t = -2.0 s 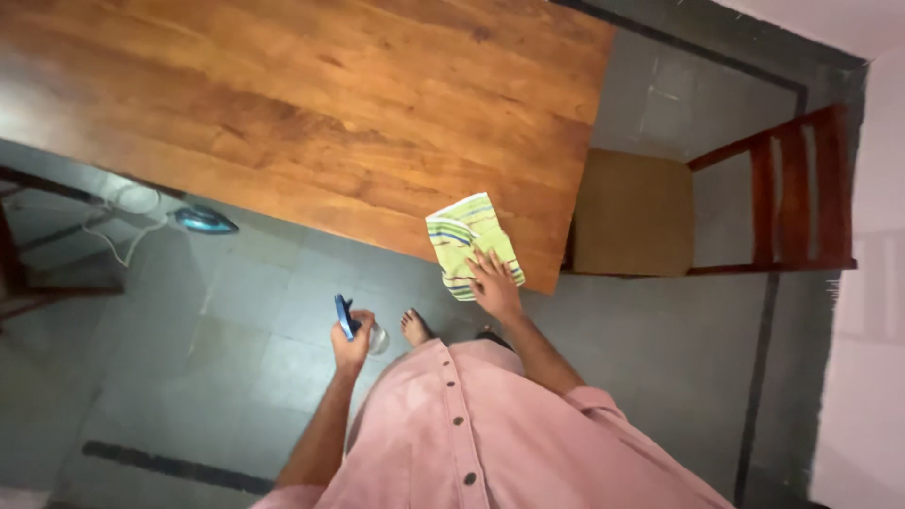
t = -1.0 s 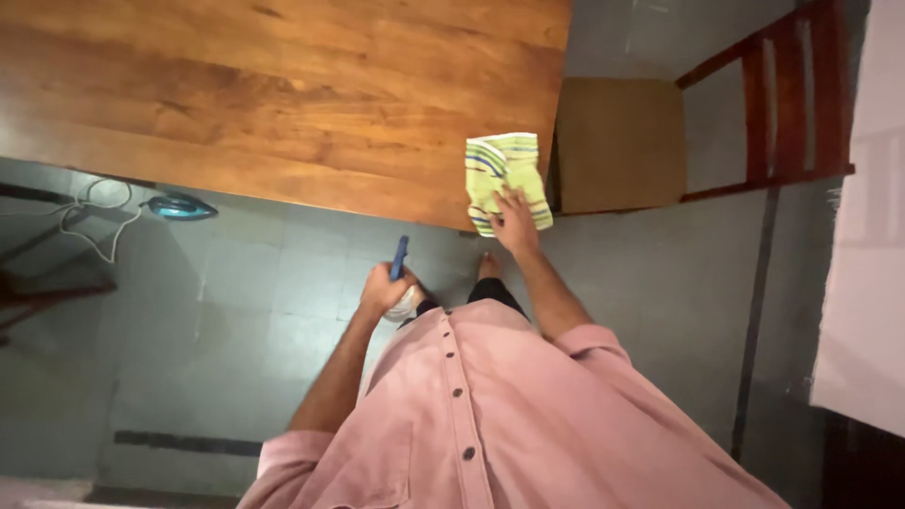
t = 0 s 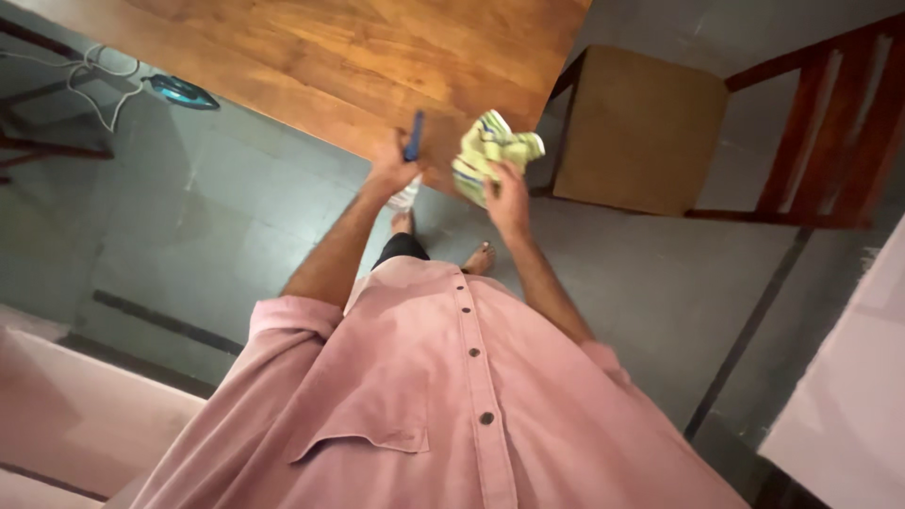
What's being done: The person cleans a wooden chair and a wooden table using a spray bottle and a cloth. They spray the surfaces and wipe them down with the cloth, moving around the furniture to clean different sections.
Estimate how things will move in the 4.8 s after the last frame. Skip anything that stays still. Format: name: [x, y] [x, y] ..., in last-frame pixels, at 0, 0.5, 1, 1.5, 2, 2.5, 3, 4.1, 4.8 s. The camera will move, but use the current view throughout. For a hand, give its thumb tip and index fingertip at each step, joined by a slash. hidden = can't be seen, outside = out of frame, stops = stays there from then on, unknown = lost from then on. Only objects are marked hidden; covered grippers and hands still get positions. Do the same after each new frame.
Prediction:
clear spray bottle with blue nozzle: [407, 167] [316, 107] stops
green striped cloth: [493, 156] [480, 123] [500, 129] [477, 158] [418, 129] [463, 121] [497, 132] [490, 151] [494, 144]
left hand: [422, 159]/[407, 139] [332, 92]/[327, 97] [339, 99]/[330, 98] [339, 100]/[329, 96] [337, 97]/[328, 107] [337, 97]/[329, 98] stops
right hand: [482, 179]/[486, 164] [455, 160]/[461, 133] [465, 168]/[474, 140] [458, 198]/[464, 172] [406, 182]/[408, 154] [427, 153]/[429, 141] [454, 152]/[472, 131] [452, 186]/[469, 158] [463, 185]/[479, 155]

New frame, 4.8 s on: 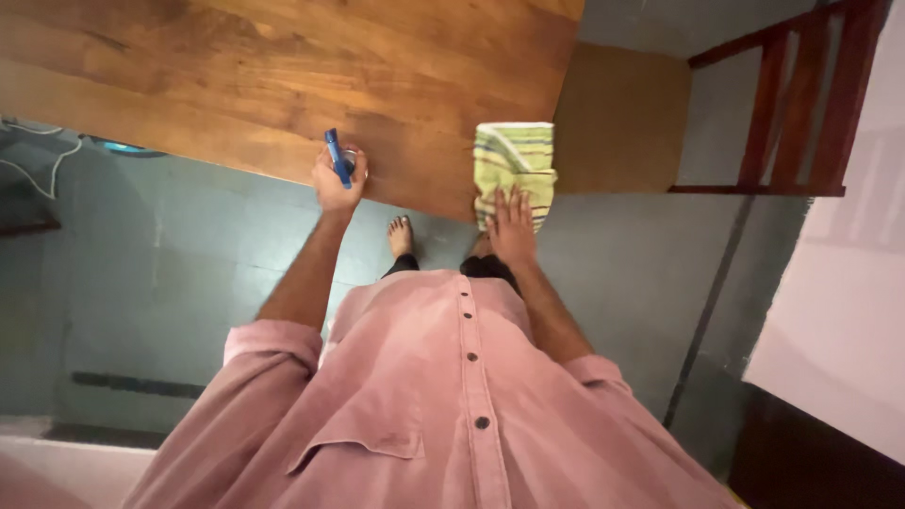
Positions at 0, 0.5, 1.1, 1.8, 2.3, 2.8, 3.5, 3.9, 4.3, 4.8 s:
clear spray bottle with blue nozzle: [342, 161] [350, 160] [410, 174] [412, 107] [422, 176] [436, 174] [443, 169] [441, 172] [445, 166] [453, 150]
green striped cloth: [513, 173] [469, 172] [487, 132] [498, 96] [397, 93] outside [398, 26] outside [491, 34] [483, 35]
left hand: [362, 151]/[354, 151] [366, 150]/[356, 148] [424, 173]/[415, 173] [414, 88]/[409, 100] [420, 154]/[416, 166] [437, 155]/[430, 166] [446, 148]/[444, 159] [448, 150]/[443, 158] [449, 146]/[441, 152] [455, 130]/[449, 136]
right hand: [488, 215]/[501, 186] [476, 226]/[471, 198] [492, 187]/[486, 159] [504, 153]/[494, 120] [448, 105]/[426, 101] [441, 10]/[439, 4] [444, 65]/[417, 51] outside [513, 82]/[512, 65] [512, 61]/[502, 53]

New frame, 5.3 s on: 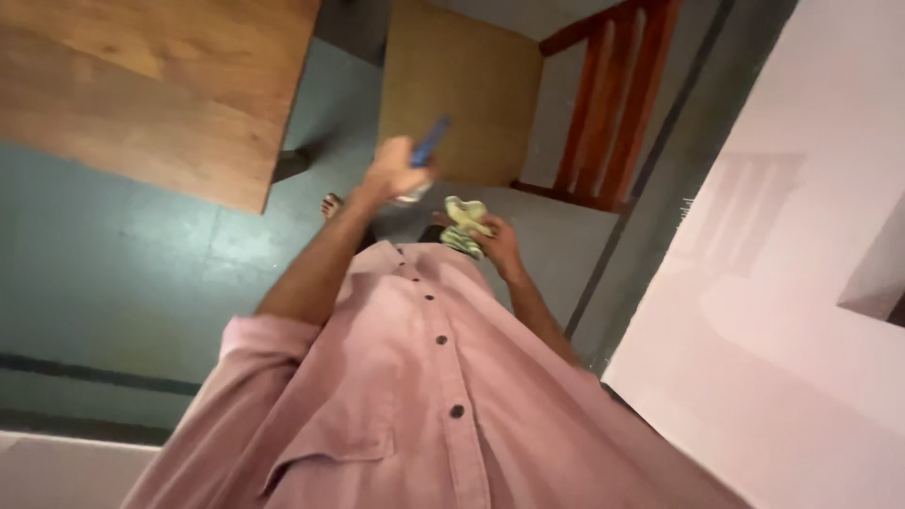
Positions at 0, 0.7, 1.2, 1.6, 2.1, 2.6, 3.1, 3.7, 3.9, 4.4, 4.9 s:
clear spray bottle with blue nozzle: [420, 167] [480, 191] [529, 220] [568, 251] [580, 312] [579, 325] [584, 330] [558, 341] [556, 335] [574, 368] [585, 375]
green striped cloth: [465, 226] [556, 258] [577, 258] [691, 235] [660, 303] [635, 350] [689, 269] [724, 263] [626, 338] [693, 257] [704, 238]
left hand: [428, 174]/[422, 169] [501, 187]/[490, 183] [544, 223]/[534, 212] [583, 251]/[569, 243] [596, 318]/[587, 311] [595, 329]/[586, 323] [599, 332]/[583, 325] [573, 338]/[560, 329] [570, 333]/[553, 329] [585, 361]/[572, 361] [597, 370]/[584, 370]
right hand: [470, 232]/[475, 223] [572, 264]/[591, 233] [550, 282]/[553, 270] [655, 259]/[669, 244] [646, 331]/[655, 324] [620, 373]/[621, 367] [664, 299]/[674, 298] [693, 294]/[700, 284] [624, 363]/[625, 360] [660, 285]/[670, 270] [695, 258]/[702, 249]

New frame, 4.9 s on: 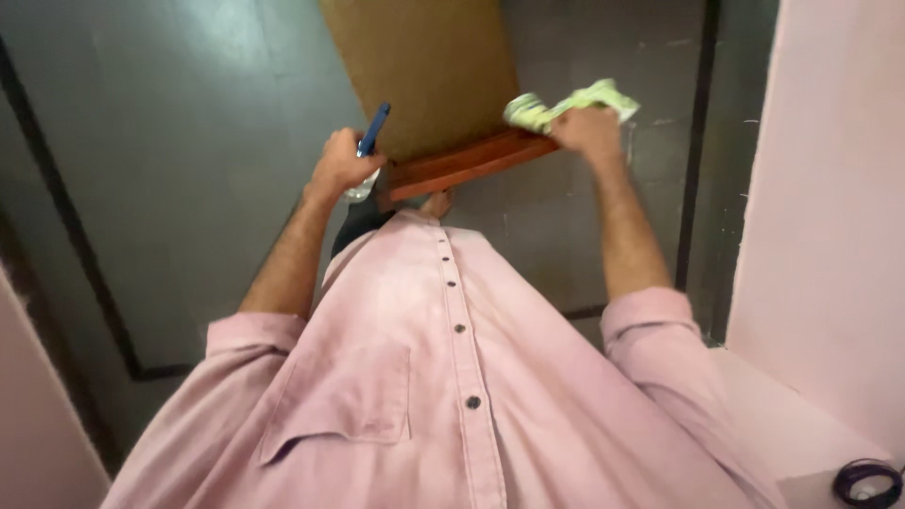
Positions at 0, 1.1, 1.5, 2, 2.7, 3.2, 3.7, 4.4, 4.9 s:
clear spray bottle with blue nozzle: [365, 158] [374, 155] [370, 172] [373, 171] [364, 183] [357, 190] [351, 188] [363, 204] [374, 202]
green striped cloth: [571, 107] [431, 168] [569, 127] [501, 152] [474, 156] [533, 135] [541, 138] [482, 158] [475, 167]
left hand: [380, 156]/[369, 157] [387, 162]/[377, 160] [383, 169]/[376, 168] [389, 172]/[380, 170] [381, 181]/[372, 179] [372, 184]/[366, 182] [367, 184]/[357, 186] [379, 199]/[373, 198] [390, 196]/[380, 197]
right hand: [551, 121]/[564, 130] [419, 191]/[420, 184] [554, 143]/[552, 126] [510, 169]/[508, 149] [495, 182]/[490, 173] [515, 174]/[512, 147] [545, 164]/[541, 149] [524, 179]/[508, 170] [481, 195]/[477, 184]

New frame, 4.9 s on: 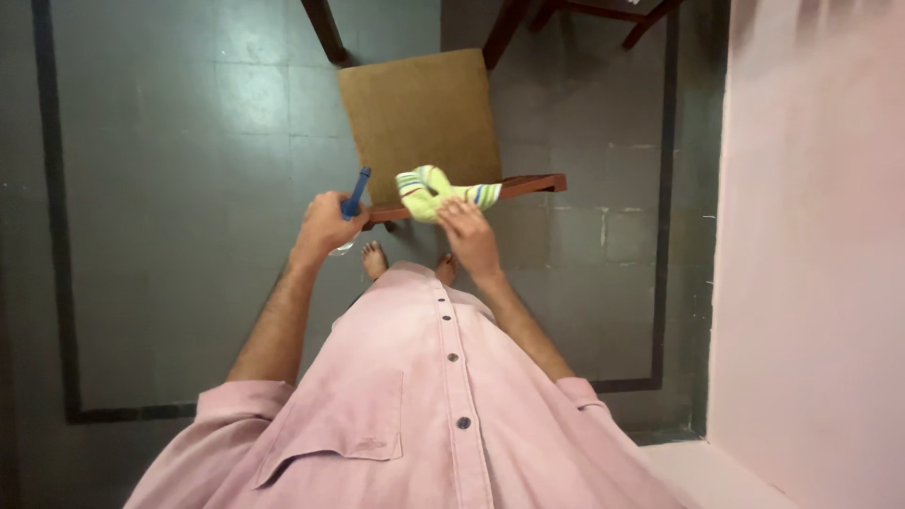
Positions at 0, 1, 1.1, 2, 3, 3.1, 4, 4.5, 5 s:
clear spray bottle with blue nozzle: [348, 215] [392, 157] [408, 146] [476, 130] [485, 160] [487, 162] [482, 164] [587, 68] outside
green striped cloth: [443, 194] [536, 187] [546, 182] [527, 174] [520, 168] [525, 165] [550, 194] [665, 114] [701, 9]
left hand: [363, 210]/[355, 213] [407, 154]/[398, 153] [422, 144]/[410, 144] [491, 132]/[479, 133] [498, 149]/[493, 150] [499, 149]/[495, 151] [494, 150]/[488, 153] [602, 55]/[595, 59] outside
right hand: [446, 219]/[443, 209] [553, 183]/[533, 183] [547, 176]/[535, 173] [531, 176]/[521, 187] [522, 160]/[537, 163] [521, 161]/[529, 160] [552, 178]/[542, 193] [694, 106]/[672, 114] outside/[707, 3]

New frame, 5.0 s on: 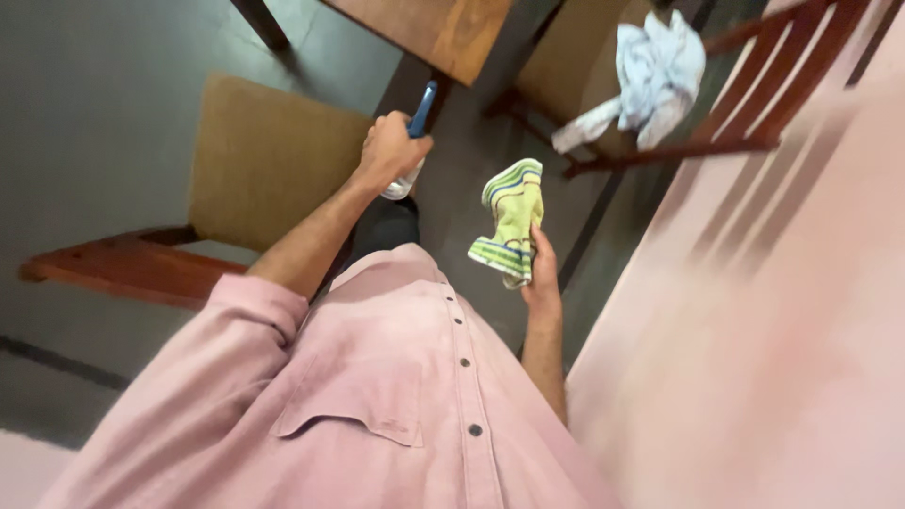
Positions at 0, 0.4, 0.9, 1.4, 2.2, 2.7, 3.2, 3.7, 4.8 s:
clear spray bottle with blue nozzle: [409, 148] [433, 6] outside outside outside outside outside outside outside
green striped cloth: [509, 222] [533, 119] outside outside outside outside outside [432, 4] outside
left hand: [425, 137]/[411, 131] outside outside outside outside outside outside outside outside
right hand: [536, 227]/[518, 219] [560, 112]/[541, 109] outside outside outside outside outside [440, 20]/[440, 0] outside

